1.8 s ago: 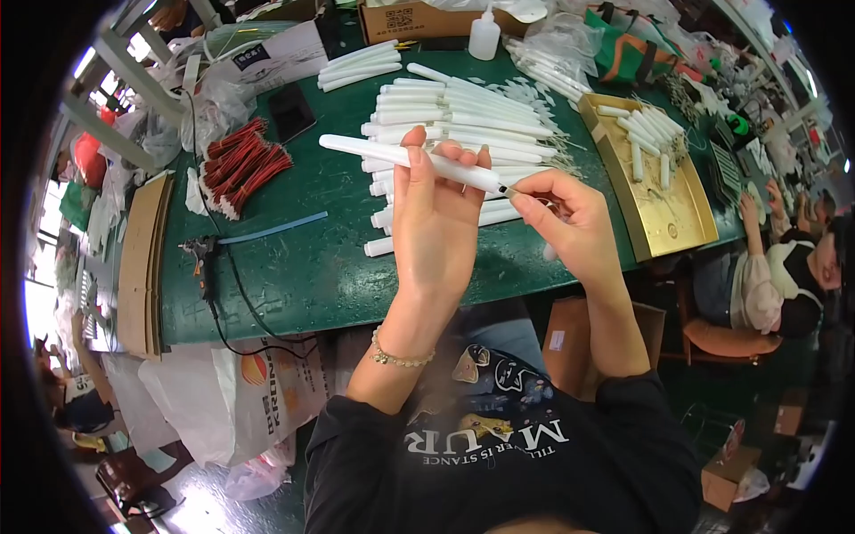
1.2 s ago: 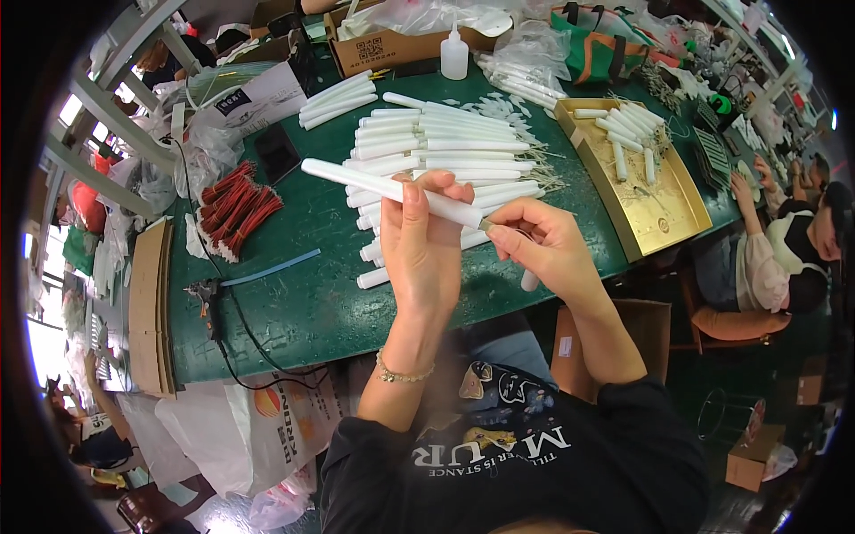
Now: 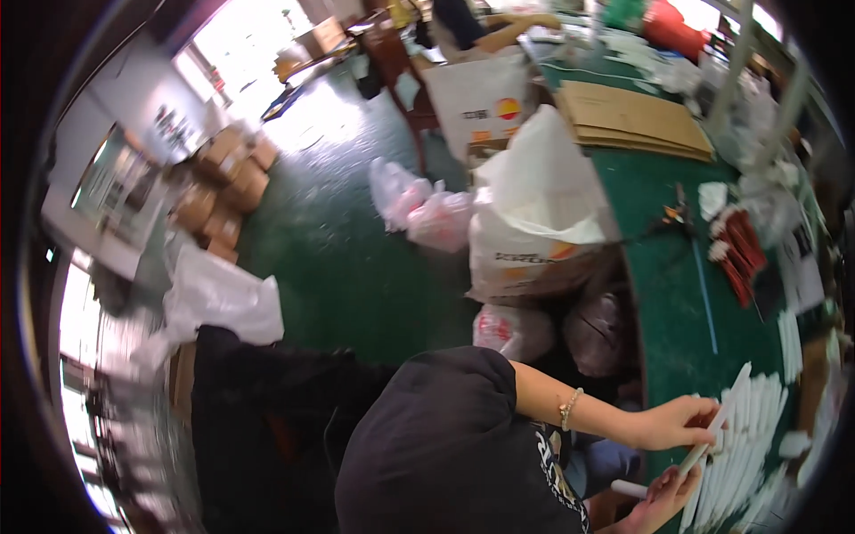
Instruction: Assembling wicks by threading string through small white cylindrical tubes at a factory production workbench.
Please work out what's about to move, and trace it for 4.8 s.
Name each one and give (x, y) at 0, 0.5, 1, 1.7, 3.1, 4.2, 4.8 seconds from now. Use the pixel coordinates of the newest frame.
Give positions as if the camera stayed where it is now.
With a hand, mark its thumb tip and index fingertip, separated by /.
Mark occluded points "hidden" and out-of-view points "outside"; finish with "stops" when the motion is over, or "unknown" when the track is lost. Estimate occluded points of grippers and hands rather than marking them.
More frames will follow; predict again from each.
long white tapered tube: (715, 422) (698, 394) (694, 405) (692, 417) (824, 407) (743, 462) (742, 455)
short white tube with wires: (631, 489) (636, 478) (634, 482) (632, 489) (766, 405) hidden (773, 394)
left hand: (709, 437)/(722, 426) (695, 411)/(704, 401) (710, 369)/(718, 361) (721, 352)/(724, 366) unknown
right hand: (685, 466)/(693, 453) (678, 447)/(685, 428) (675, 449)/(678, 432) (668, 461)/(665, 450) (670, 481)/(683, 466) outside unknown

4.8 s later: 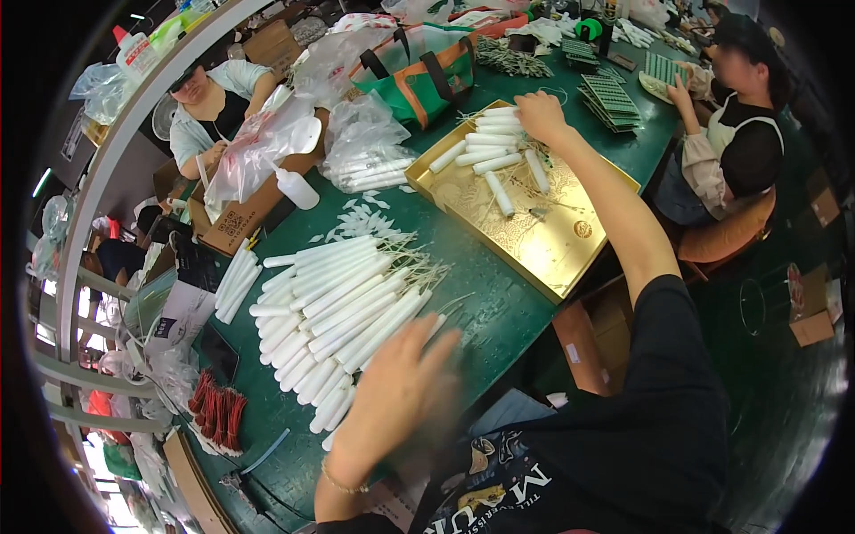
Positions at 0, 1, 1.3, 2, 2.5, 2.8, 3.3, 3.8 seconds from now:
short white tube with wires: (501, 112) (456, 433) (466, 380) hidden hidden hidden (468, 457) (465, 439)
left hand: (448, 376)/(453, 333) (470, 381)/(487, 362) (430, 423)/(453, 411) (412, 427)/(429, 408) (296, 435)/(327, 418) (304, 438)/(339, 406) (311, 423)/(357, 410) (236, 314)/(230, 303)
right hand: (518, 107)/(522, 105) (504, 417)/(490, 402) (499, 388)/(482, 380) (449, 437)/(433, 401) (469, 433)/(455, 429) (472, 421)/(471, 417) (483, 416)/(483, 413) (494, 364)/(499, 366)

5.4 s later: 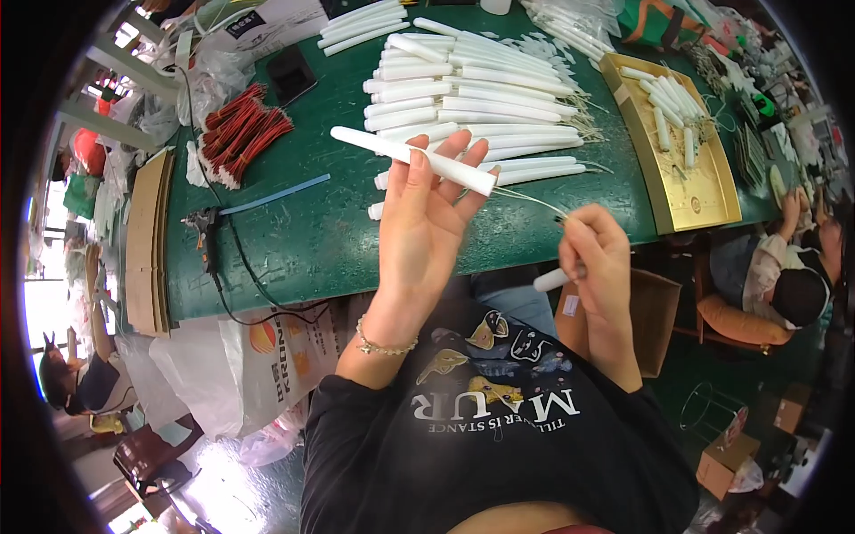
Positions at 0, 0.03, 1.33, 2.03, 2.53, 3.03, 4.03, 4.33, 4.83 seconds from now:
long white tapered tube: (414, 159) (421, 159) (455, 148) (464, 152) (466, 156) (468, 161) (486, 177) (441, 192) (481, 153)
short white tube with wires: (554, 279) (552, 278) (514, 301) (516, 306) (513, 323) (511, 334) hidden hidden hidden
left hand: (411, 153)/(427, 138) (421, 154)/(437, 139) (427, 142)/(457, 119) (430, 143)/(457, 117) (422, 141)/(452, 117) (416, 145)/(455, 125) (434, 152)/(462, 139) (301, 118)/(332, 97) outside
right hand: (576, 219)/(573, 228) (571, 219)/(569, 227) (534, 226)/(531, 239) (536, 226)/(537, 245) (536, 235)/(534, 252) (534, 233)/(528, 250) (531, 232)/(513, 216) (479, 232)/(461, 217) (447, 237)/(433, 221)

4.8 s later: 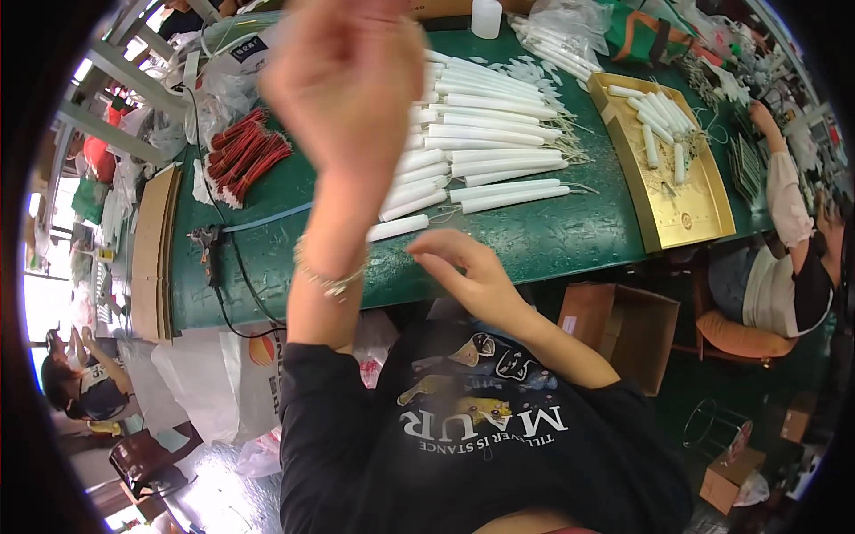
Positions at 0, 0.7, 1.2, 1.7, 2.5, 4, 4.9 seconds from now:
long white tapered tube: (460, 180) (506, 143) (502, 129) (528, 146) (528, 146) (528, 146) hidden
short white tube with wires: (679, 162) (686, 160) (716, 170) (670, 201) (579, 242) hidden (587, 328)
left hand: outside (563, 157)/(578, 151) (564, 154)/(581, 141) (636, 257)/(647, 263) (579, 230)/(589, 229) (423, 168)/(457, 185) (344, 66)/(345, 63)
right hand: (427, 260)/(416, 244) (682, 175)/(682, 178) (729, 182)/(736, 180) (688, 236)/(688, 210) (597, 251)/(571, 245) (562, 282)/(561, 271) (594, 270)/(589, 268)

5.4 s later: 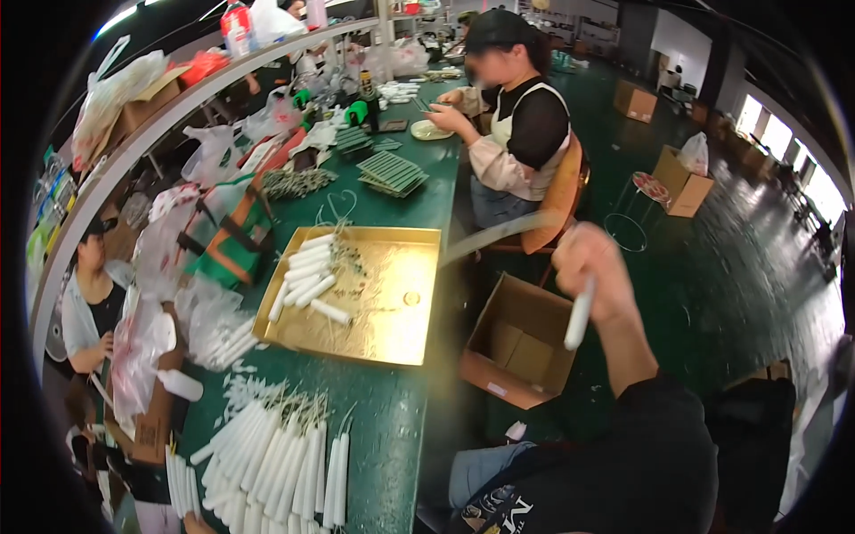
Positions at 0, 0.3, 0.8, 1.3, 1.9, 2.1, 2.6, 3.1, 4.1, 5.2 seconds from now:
long white tapered tube: hidden hidden hidden hidden (353, 526) (355, 517) (358, 524) (356, 499) (320, 477) (318, 465)
short white tube with wires: (580, 315) (624, 155) (606, 137) (552, 385) (527, 455) (567, 277) (573, 234) (540, 423) (529, 448) (522, 425)
left hand: (195, 519)/(189, 516) outside outside (374, 531)/(374, 524) (382, 527)/(383, 523) (387, 517)/(387, 513) (386, 522)/(383, 517) (401, 496)/(383, 481) (318, 471)/(326, 452) (315, 462)/(323, 442)
right hand: (572, 243)/(568, 249) (640, 98)/(631, 94) (614, 93)/(612, 96) (690, 337)/(686, 334) (682, 440)/(694, 434) (624, 156)/(616, 143) (569, 169)/(563, 167) (508, 397)/(502, 397) (513, 398)/(513, 395) (489, 368)/(489, 373)

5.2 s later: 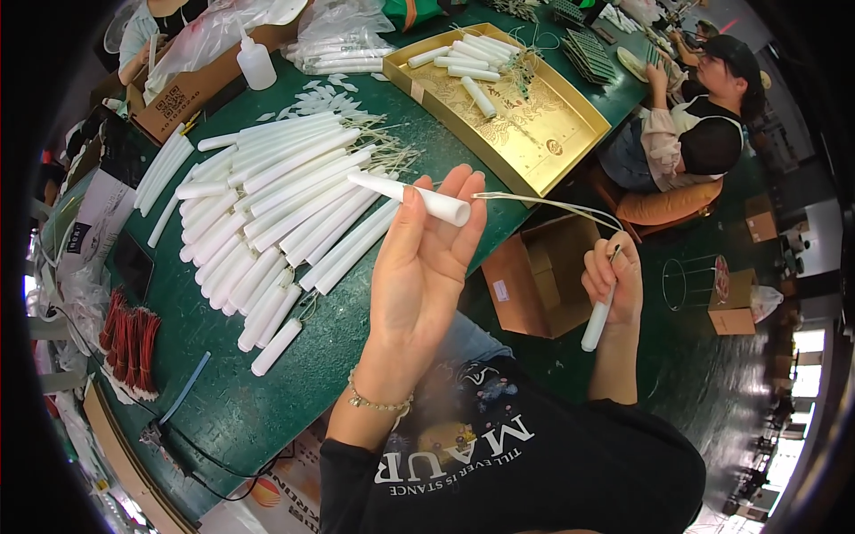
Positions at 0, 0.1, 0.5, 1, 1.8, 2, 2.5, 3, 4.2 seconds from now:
long white tapered tube: (410, 196) (414, 195) (414, 190) (385, 191) hidden hidden hidden hidden hidden
short white tube with wires: (597, 322) (592, 321) (586, 311) (574, 323) hidden hidden hidden hidden hidden
left hand: (406, 192)/(434, 178) (410, 191)/(439, 177) (403, 189)/(436, 176) (424, 196)/(432, 180) (439, 260)/(430, 244) (431, 259)/(428, 248) (410, 269)/(410, 247) (399, 275)/(403, 254) (417, 279)/(412, 251)
right hand: (620, 250)/(611, 255) (612, 248)/(604, 255) (595, 244)/(588, 247) (558, 265)/(558, 261) (477, 263)/(470, 261) (475, 256)/(469, 259) (490, 254)/(476, 250) (489, 271)/(478, 262) (482, 266)/(469, 262)

